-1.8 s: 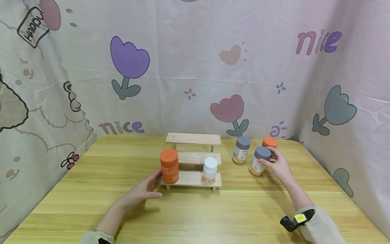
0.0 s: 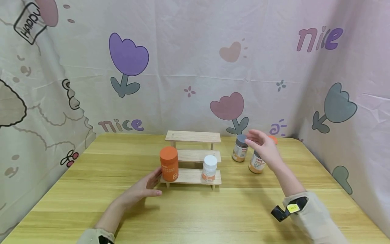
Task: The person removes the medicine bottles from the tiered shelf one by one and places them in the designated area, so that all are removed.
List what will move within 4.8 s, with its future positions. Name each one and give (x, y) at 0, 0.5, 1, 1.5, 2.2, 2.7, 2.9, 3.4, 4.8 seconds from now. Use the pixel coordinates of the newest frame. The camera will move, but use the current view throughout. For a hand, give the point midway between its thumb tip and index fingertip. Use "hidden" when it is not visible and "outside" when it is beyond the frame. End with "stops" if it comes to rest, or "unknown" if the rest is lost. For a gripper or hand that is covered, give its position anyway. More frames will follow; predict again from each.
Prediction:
large orange medicine bottle: (169, 164) (169, 164) (169, 164) (169, 164) (169, 164) (169, 165) (169, 165) (169, 164) (196, 144)
right hand: (245, 135) (224, 131) (204, 131) (185, 139) (169, 150) (163, 156) (163, 155) (163, 152) (194, 131)

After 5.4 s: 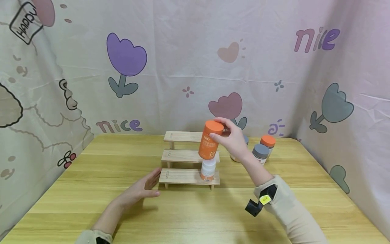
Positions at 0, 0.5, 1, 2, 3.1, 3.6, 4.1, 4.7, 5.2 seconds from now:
large orange medicine bottle: (210, 140) (225, 140) (238, 144) (250, 161) (251, 171) stops
right hand: (209, 128) (224, 127) (238, 132) (251, 151) (251, 162) (252, 163) (251, 162) (251, 154) (240, 149)

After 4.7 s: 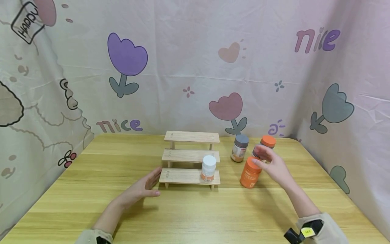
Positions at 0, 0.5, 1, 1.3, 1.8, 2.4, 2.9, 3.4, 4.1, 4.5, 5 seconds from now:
small white medicine bottle: (208, 169) (208, 169) (208, 169) (208, 169) (209, 168) (209, 168) (213, 165) (229, 153) (251, 145) (261, 146) (276, 149)
right hand: (252, 154) (240, 149) (220, 154) (212, 157) (205, 162) (205, 161) (209, 157) (227, 145) (250, 137) (262, 137) (278, 140)

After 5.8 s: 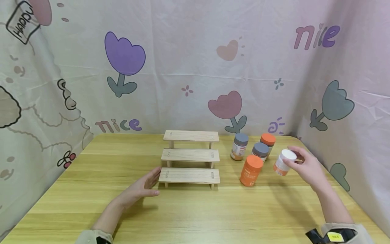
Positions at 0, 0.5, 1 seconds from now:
small white medicine bottle: (285, 163) (280, 172) (278, 173)
right hand: (285, 154) (280, 164) (277, 167)

